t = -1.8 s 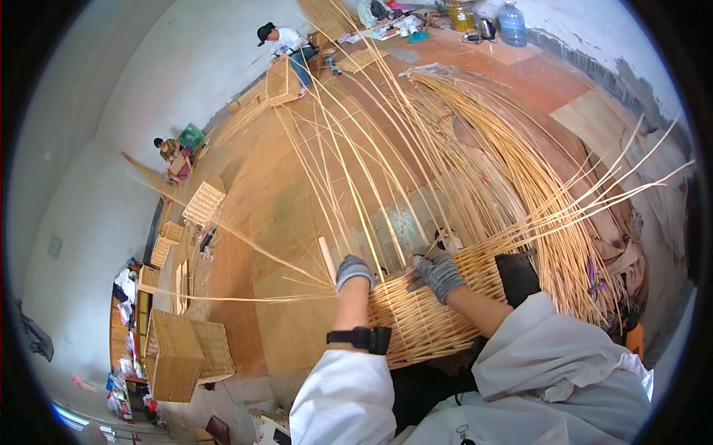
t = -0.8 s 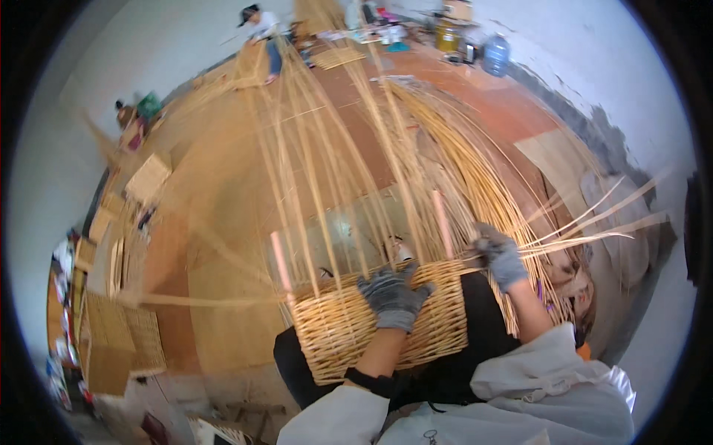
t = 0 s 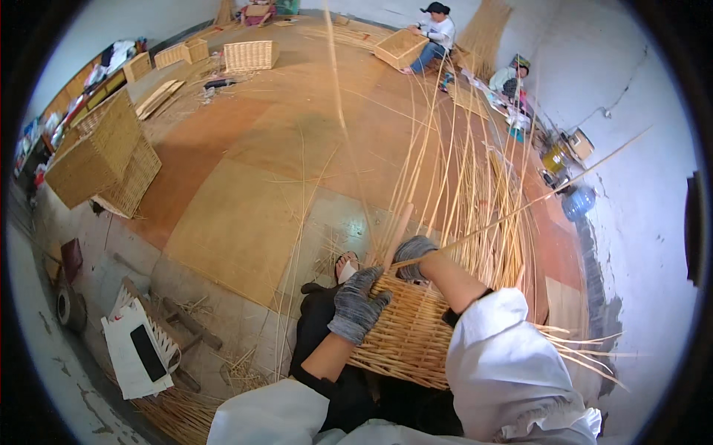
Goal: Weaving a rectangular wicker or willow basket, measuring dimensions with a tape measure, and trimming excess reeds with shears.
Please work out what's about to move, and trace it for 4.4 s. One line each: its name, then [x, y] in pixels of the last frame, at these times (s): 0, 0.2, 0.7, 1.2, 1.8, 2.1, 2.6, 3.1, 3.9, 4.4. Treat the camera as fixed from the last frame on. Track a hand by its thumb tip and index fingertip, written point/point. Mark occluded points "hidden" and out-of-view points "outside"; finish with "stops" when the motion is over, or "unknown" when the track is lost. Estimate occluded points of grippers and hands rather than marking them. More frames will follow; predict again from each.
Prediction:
unfinished rectangular wicker basket: [407, 332] [405, 331] [420, 334] [418, 335] [417, 333] [423, 337] [411, 337] [413, 333] [418, 334] [424, 336]
left hand: [388, 297]/[378, 271] [384, 299]/[374, 274] [384, 294]/[374, 270] [397, 300]/[398, 276] [454, 327]/[449, 295] [473, 329]/[481, 295] [484, 349]/[486, 323] [380, 283]/[368, 264] [390, 292]/[389, 270] [399, 295]/[389, 276]
right hand: [406, 274]/[408, 275] [409, 260]/[414, 259] [451, 301]/[458, 300] [461, 280]/[451, 277] [471, 270]/[476, 251] [515, 310]/[518, 302] [494, 337]/[507, 327] [401, 271]/[399, 258] [441, 279]/[438, 274] [465, 288]/[456, 288]

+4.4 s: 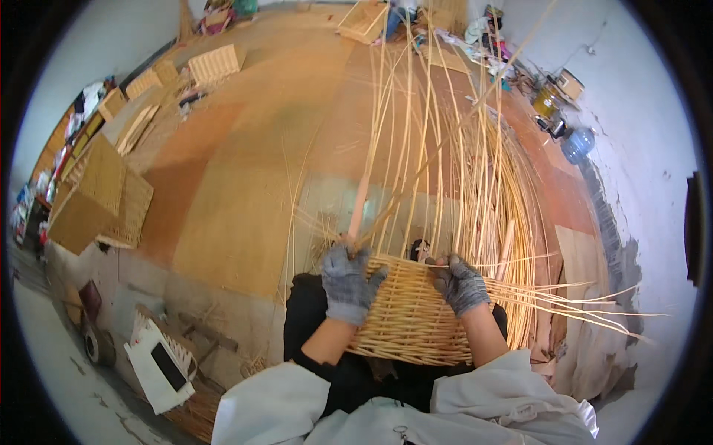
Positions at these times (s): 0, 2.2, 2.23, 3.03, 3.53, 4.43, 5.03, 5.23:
unfinished rectangular wicker basket: [412, 311] [391, 301] [391, 300] [393, 313] [401, 314] [400, 300] [396, 309] [389, 312]
left hand: [378, 272]/[363, 255] [369, 234]/[366, 209] [368, 233]/[363, 209] [382, 295]/[365, 268] [370, 255]/[353, 222] [359, 292]/[344, 272] [344, 287]/[330, 276] [329, 289]/[317, 280]
right hand: [451, 254]/[443, 255] [387, 246]/[386, 244] [387, 245]/[386, 244] [387, 276]/[388, 272] [422, 270]/[424, 259] [435, 281]/[440, 274] [425, 291]/[438, 280] [411, 293]/[425, 282]

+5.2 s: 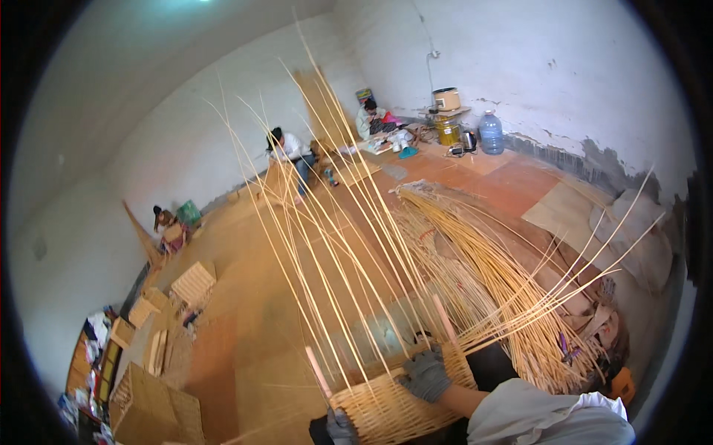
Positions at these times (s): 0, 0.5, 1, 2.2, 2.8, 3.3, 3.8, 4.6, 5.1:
unfinished rectangular wicker basket: [401, 400] [406, 391] [402, 395] [366, 401] [376, 399] [370, 399] [367, 397] [380, 397] [390, 395]
left hand: [349, 409]/[342, 408] [337, 403]/[333, 399] [393, 376]/[380, 365] [332, 380]/[325, 373] [334, 364]/[336, 362] [349, 386]/[347, 378] [368, 386]/[355, 373] [344, 384]/[354, 386] [342, 372]/[345, 372]
right hand: [400, 380]/[410, 365] [431, 404]/[425, 385] [405, 364]/[408, 353] [353, 372]/[359, 368] [355, 371]/[366, 365] [365, 374]/[373, 363] [355, 368]/[372, 365] [336, 358]/[346, 356] [328, 318]/[334, 326]

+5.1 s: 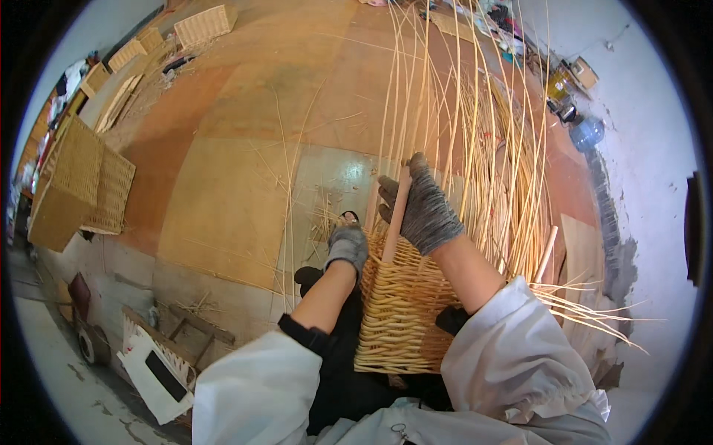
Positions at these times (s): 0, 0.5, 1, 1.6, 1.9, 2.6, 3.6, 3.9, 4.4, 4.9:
unfinished rectangular wicker basket: [410, 306] [414, 312] [437, 319] [442, 325] [429, 315] [443, 326] [433, 317] [421, 322] [427, 319] [420, 308]
left hand: [353, 225]/[354, 225] [403, 212]/[398, 194] [375, 244]/[364, 222] [384, 260]/[383, 232] [418, 261]/[392, 240] [436, 250]/[393, 235] [420, 275]/[386, 222] [415, 288]/[392, 248] [433, 300]/[377, 260] [405, 284]/[378, 239]
right hand: [421, 155]/[400, 165] [410, 158]/[427, 152] [518, 274]/[510, 255] [455, 270]/[447, 264] [447, 230]/[450, 213] [502, 273]/[496, 265] [428, 211]/[424, 203] [416, 253]/[418, 240] [453, 289]/[457, 270] [469, 258]/[472, 240]

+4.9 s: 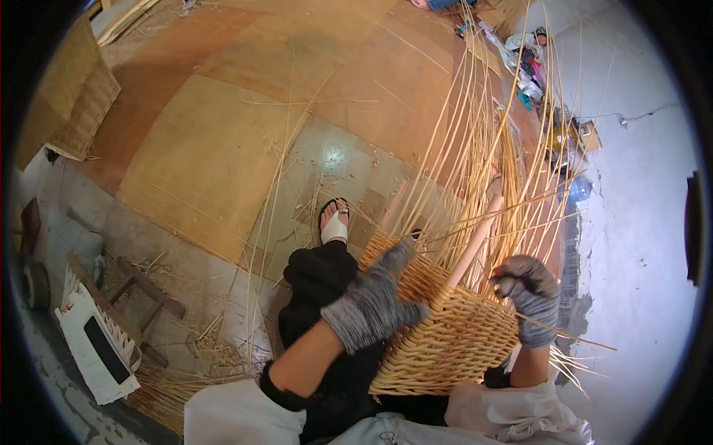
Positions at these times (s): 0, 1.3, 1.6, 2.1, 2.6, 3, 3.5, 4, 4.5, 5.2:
unfinished rectangular wicker basket: [440, 328] [449, 339] [454, 340] [457, 345] [435, 346] [438, 342] [443, 343] [449, 338] [459, 344] [446, 334]
left hand: [425, 300]/[402, 243] [426, 263]/[417, 248] [406, 268]/[412, 248] [404, 319]/[387, 292] [427, 308]/[424, 266] [423, 311]/[429, 281] [466, 322]/[466, 276] [488, 321]/[475, 298] [498, 311]/[499, 289] [484, 333]/[489, 305]
right hand: [502, 287]/[507, 270] [507, 252]/[505, 245] [525, 306]/[522, 299] [514, 340]/[523, 330] [481, 311]/[479, 303] [486, 339]/[484, 331] [504, 334]/[508, 322] [535, 337]/[536, 334] [540, 316]/[539, 308] [573, 277]/[576, 267]

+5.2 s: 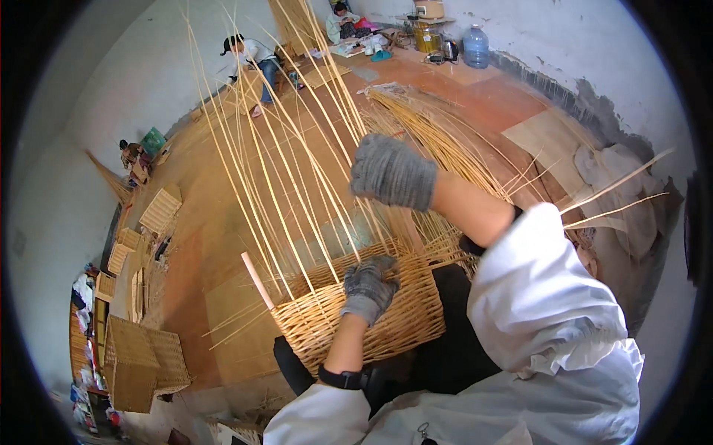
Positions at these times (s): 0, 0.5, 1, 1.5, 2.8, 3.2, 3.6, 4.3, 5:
unfinished rectangular wicker basket: [359, 306] [363, 307] [390, 307] [363, 305] [368, 304] [362, 309] [360, 308] [356, 300] [358, 317]
blue tape measure: hidden hidden [506, 355] hidden [464, 180] [459, 191] [452, 188] [531, 336] [517, 292]
left hand: [397, 277]/[387, 256] [404, 272]/[385, 263] [398, 285]/[383, 253] [412, 350]/[412, 329] [254, 251]/[257, 255] [243, 256]/[244, 260] [235, 250]/[242, 255] [429, 261]/[405, 238] [291, 310]/[277, 287]
right hand: [381, 178]/[372, 173] [398, 227]/[407, 235] [558, 333]/[558, 331] [492, 374]/[496, 373] [433, 181]/[443, 183] [431, 184]/[438, 183] [426, 180]/[434, 179] [524, 326]/[524, 327] [487, 278]/[487, 290]

